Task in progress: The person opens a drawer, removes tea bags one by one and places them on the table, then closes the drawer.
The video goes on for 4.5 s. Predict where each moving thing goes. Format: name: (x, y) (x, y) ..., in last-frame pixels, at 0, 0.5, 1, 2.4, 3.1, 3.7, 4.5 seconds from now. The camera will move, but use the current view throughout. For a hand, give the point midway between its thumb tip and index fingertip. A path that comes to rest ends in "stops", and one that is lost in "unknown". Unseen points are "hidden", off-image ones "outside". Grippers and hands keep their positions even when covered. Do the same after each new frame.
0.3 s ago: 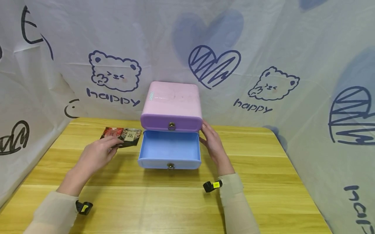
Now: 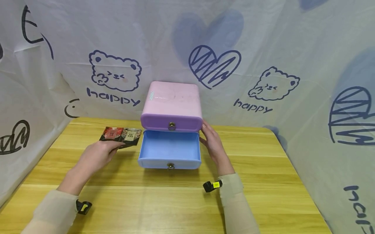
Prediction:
red and black tea bag: (123, 146) (125, 150) (124, 151) stops
left hand: (124, 145) (125, 149) (126, 152) (127, 158) (127, 158) (127, 150) (132, 142)

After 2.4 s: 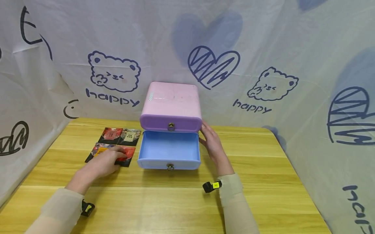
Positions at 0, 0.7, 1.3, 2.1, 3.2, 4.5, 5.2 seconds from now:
left hand: (126, 159) (126, 158) (127, 151) (131, 142) (160, 161) (171, 169) (171, 171)

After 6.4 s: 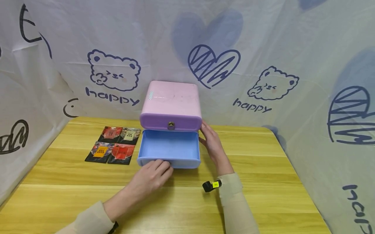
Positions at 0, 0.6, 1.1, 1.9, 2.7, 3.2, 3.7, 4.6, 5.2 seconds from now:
light blue plastic drawer: (169, 151) (170, 149) (170, 147) (170, 144) (171, 140) (171, 138) stops
left hand: (168, 165) (168, 162) (168, 159) (168, 153) (170, 145) (170, 141) (170, 139) (172, 146) (174, 152)

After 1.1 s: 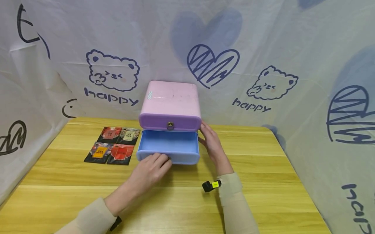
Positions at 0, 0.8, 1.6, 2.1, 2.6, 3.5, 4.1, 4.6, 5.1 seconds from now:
light blue plastic drawer: (169, 148) (169, 144) (170, 141) (171, 138) stops
left hand: (168, 160) (167, 153) (169, 145) (170, 141) (170, 139) (172, 146) (173, 152) stops

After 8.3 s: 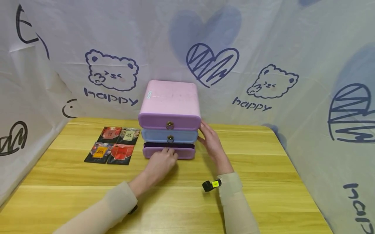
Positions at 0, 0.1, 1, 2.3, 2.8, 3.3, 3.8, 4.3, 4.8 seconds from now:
purple plastic drawer: (169, 151) (169, 151) hidden (168, 165) stops

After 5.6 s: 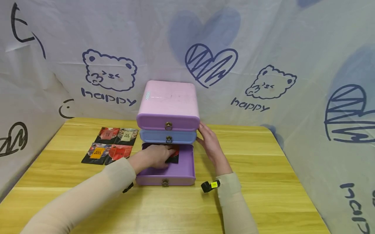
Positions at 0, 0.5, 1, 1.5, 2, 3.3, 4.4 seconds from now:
red and black tea bag: (172, 155) (171, 156) (170, 155) (167, 153) (161, 151) (120, 151) (88, 163)
left hand: (172, 156) (170, 153) (170, 152) (167, 153) (160, 150) (120, 149) (92, 161)

